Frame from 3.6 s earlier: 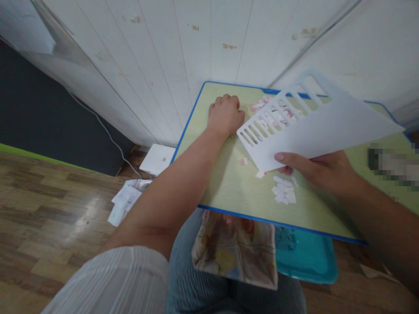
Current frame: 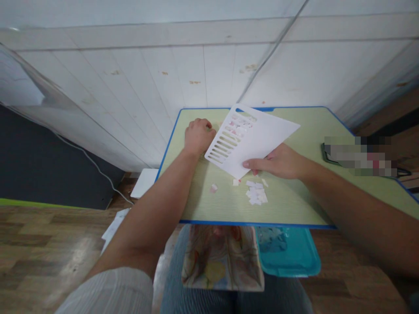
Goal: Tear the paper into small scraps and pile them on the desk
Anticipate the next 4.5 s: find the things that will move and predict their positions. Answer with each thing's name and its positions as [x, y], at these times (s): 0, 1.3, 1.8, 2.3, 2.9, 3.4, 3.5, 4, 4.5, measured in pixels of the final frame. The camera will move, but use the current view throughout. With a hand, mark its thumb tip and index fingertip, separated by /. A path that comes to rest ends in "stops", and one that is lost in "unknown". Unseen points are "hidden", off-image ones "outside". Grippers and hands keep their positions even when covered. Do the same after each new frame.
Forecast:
white slotted plastic divider: [249, 140] [268, 134] [266, 143] [269, 172] [275, 206] [284, 141] [303, 153] [301, 178] [313, 188]
small pile of white paper scraps: [257, 193] [257, 193] [257, 193] [271, 207] [297, 226] [298, 219] [298, 219] [296, 221] [305, 246]
left hand: [210, 132]/[212, 130] [210, 131]/[212, 129] [210, 131]/[212, 129] [210, 131]/[212, 129] [211, 131]/[212, 129] [210, 131]/[212, 129] [210, 130]/[211, 129] [203, 148]/[202, 141] [194, 177]/[196, 166]
right hand: [241, 168]/[244, 165] [265, 160]/[251, 148] [264, 164]/[254, 158] [273, 185]/[261, 188] [294, 224]/[282, 224] [284, 169]/[272, 157] [293, 174]/[284, 161] [301, 200]/[289, 183] [315, 219]/[304, 198]

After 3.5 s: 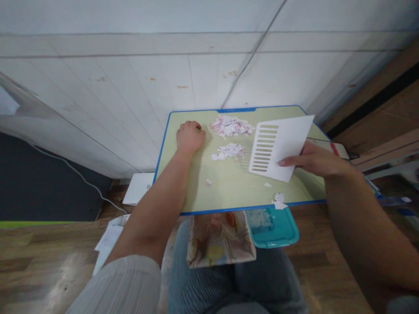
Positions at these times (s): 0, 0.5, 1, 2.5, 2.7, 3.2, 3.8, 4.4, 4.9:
white slotted plastic divider: [280, 147] [279, 167] [287, 174] hidden [258, 146] [251, 149] [249, 150] [247, 142] [250, 140]
small pile of white paper scraps: [280, 201] [278, 202] [284, 220] hidden hidden hidden hidden hidden hidden
left hand: [200, 132]/[201, 130] [195, 148]/[193, 142] [189, 175]/[190, 165] [199, 125]/[202, 124] [202, 127]/[204, 125] [205, 126]/[207, 123] stops
right hand: [274, 165]/[266, 154] [281, 185]/[271, 173] [290, 198]/[282, 183] unknown

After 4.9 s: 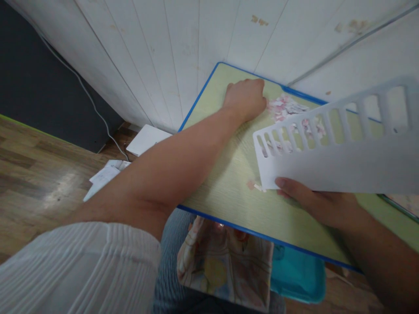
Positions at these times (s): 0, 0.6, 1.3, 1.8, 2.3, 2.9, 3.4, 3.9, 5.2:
white slotted plastic divider: [340, 147] [349, 147] [355, 146] [391, 125] [377, 130] [364, 134] [362, 140] [387, 126] outside
right hand: [275, 178]/[283, 183] [286, 183]/[283, 179] [287, 183]/[293, 175] [307, 146]/[313, 171] unknown

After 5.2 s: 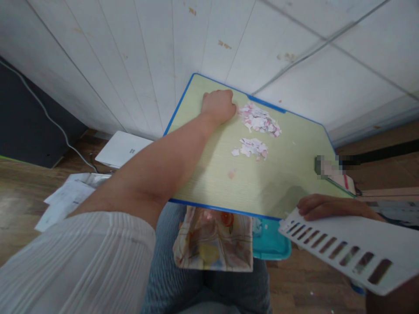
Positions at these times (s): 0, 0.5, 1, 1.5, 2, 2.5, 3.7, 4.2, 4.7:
white slotted plastic divider: [357, 246] [331, 130] [342, 131] [361, 249] [349, 227] [380, 205] outside [338, 126] [325, 131]
left hand: [228, 106]/[230, 104] [228, 106]/[228, 104] [225, 105]/[225, 105] [226, 104]/[225, 103] [226, 102]/[223, 103] [241, 102]/[225, 101] [217, 110]/[215, 112] [218, 94]/[220, 97] [224, 109]/[223, 112]
right hand: [341, 241]/[312, 215] [307, 143]/[308, 142] [294, 161]/[299, 168] [326, 242]/[306, 226] [318, 227]/[308, 226] [320, 216]/[321, 202] [342, 183]/[325, 214] [286, 127]/[279, 150] unknown

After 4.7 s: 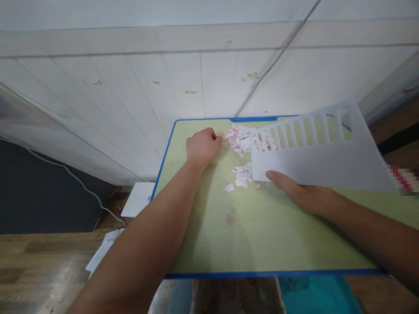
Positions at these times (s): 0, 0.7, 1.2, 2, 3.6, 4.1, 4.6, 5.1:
white slotted plastic divider: [331, 139] [319, 144] [318, 143] hidden [310, 150] [309, 155] [314, 152] [302, 161]

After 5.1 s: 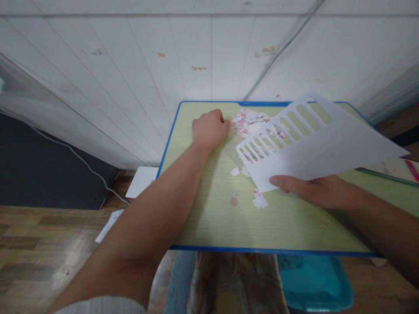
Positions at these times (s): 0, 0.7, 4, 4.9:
white slotted plastic divider: [313, 147] [319, 142] [306, 162] outside
right hand: [267, 174]/[290, 187] [266, 173]/[280, 180] [295, 208]/[315, 211] [349, 245]/[384, 268]

